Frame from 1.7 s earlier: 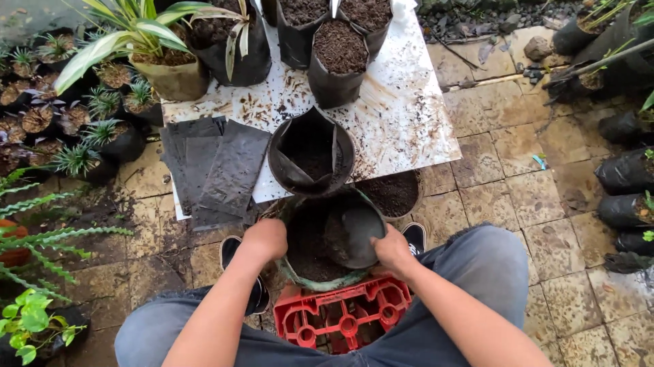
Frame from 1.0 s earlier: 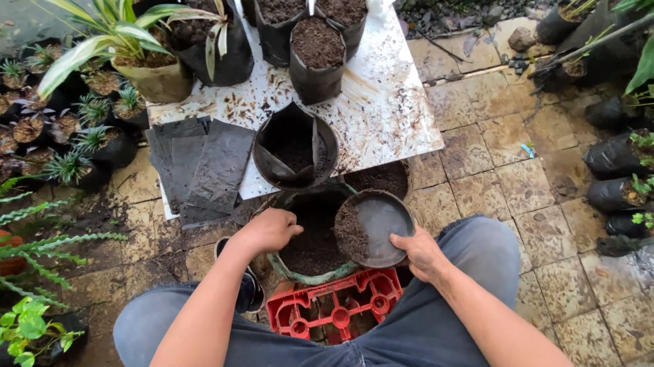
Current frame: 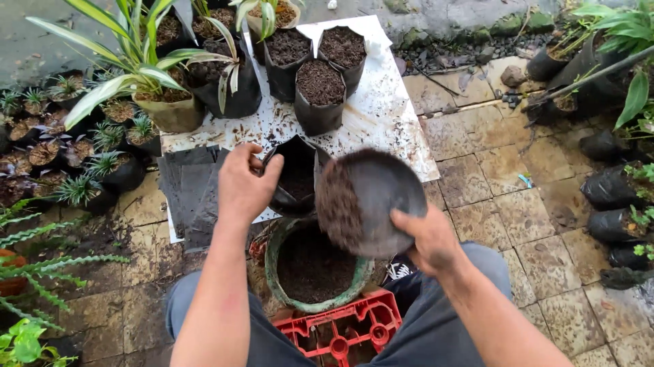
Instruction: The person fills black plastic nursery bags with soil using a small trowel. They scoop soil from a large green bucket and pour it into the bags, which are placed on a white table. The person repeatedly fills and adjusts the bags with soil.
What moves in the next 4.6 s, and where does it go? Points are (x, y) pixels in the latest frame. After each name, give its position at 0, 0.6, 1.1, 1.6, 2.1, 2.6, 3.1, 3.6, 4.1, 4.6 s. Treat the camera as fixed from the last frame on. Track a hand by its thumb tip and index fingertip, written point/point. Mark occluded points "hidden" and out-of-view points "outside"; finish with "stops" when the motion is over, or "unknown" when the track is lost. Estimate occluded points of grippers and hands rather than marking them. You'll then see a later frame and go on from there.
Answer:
round dark plastic saucer: (371, 203) (334, 142) (317, 150) (301, 147) (298, 144) (344, 137) (334, 78) stops
left hand: (279, 161)/(261, 156) (278, 148)/(275, 149) (276, 144)/(278, 145) (275, 144)/(276, 144) (272, 143)/(275, 143) (278, 147)/(277, 150) (264, 142)/(263, 157) (289, 174)/(260, 197) (268, 177)/(267, 199) (273, 171)/(269, 195)
right hand: (384, 209)/(389, 201) (351, 150)/(363, 133) (341, 154)/(343, 141) (331, 155)/(330, 145) (331, 158)/(330, 144) (374, 146)/(376, 127) (357, 80)/(350, 108) (316, 162)/(336, 158) (322, 161)/(331, 167) (326, 157)/(331, 166)

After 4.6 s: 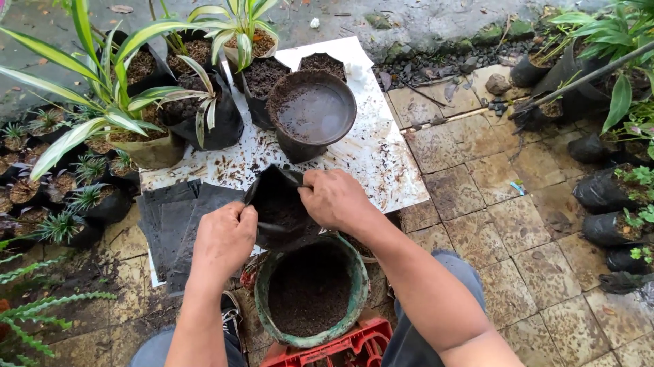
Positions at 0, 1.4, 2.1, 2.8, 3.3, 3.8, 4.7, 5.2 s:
right hand: (305, 189)/(312, 195) (275, 231)/(284, 235) (264, 212)/(268, 211) (270, 216)/(273, 217) (269, 214)/(271, 213) (270, 214)/(273, 218) stops

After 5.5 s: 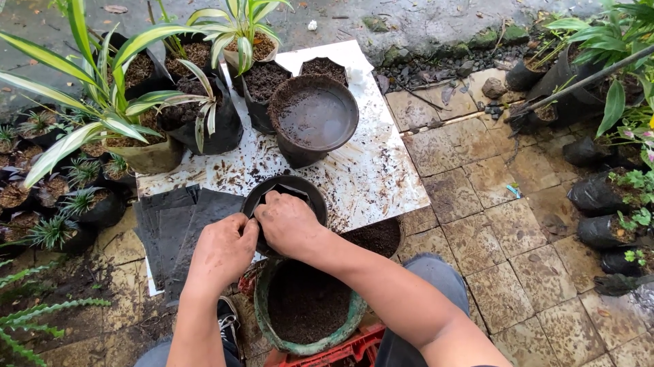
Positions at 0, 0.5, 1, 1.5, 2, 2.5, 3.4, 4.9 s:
round dark plastic saucer: (314, 113) (314, 113) (314, 113) (314, 113) (314, 113) (314, 113) (314, 113) (319, 283)
left hand: (250, 222)/(250, 244) (249, 220)/(248, 241) (263, 220)/(251, 238) (256, 214)/(248, 237) (232, 210)/(234, 201) (244, 205)/(239, 224) (253, 219)/(243, 249) (211, 204)/(207, 227)
right hand: (266, 217)/(272, 221) (268, 211)/(269, 210) (282, 234)/(291, 240) (280, 215)/(279, 217) (283, 214)/(274, 218) (276, 217)/(273, 222) (294, 203)/(314, 206) (355, 292)/(358, 293)

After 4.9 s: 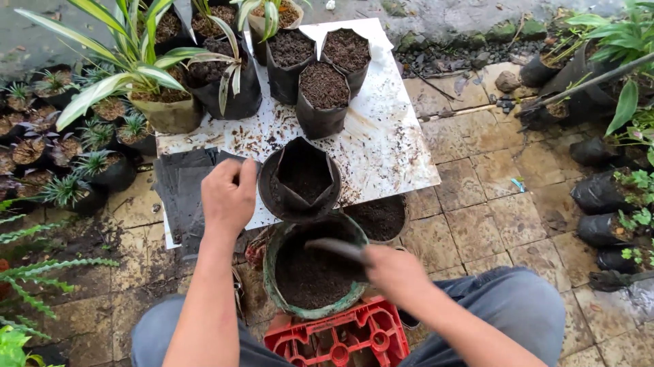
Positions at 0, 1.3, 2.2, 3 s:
round dark plastic saucer: (337, 252) (308, 251) (312, 276) (331, 246)
left hand: (250, 163)/(243, 185) (253, 179)/(247, 204) (256, 184)/(248, 209) (284, 264)/(261, 263)
right hand: (370, 263)/(373, 264) (333, 257)/(324, 250) (336, 273)/(329, 271) (350, 262)/(346, 250)

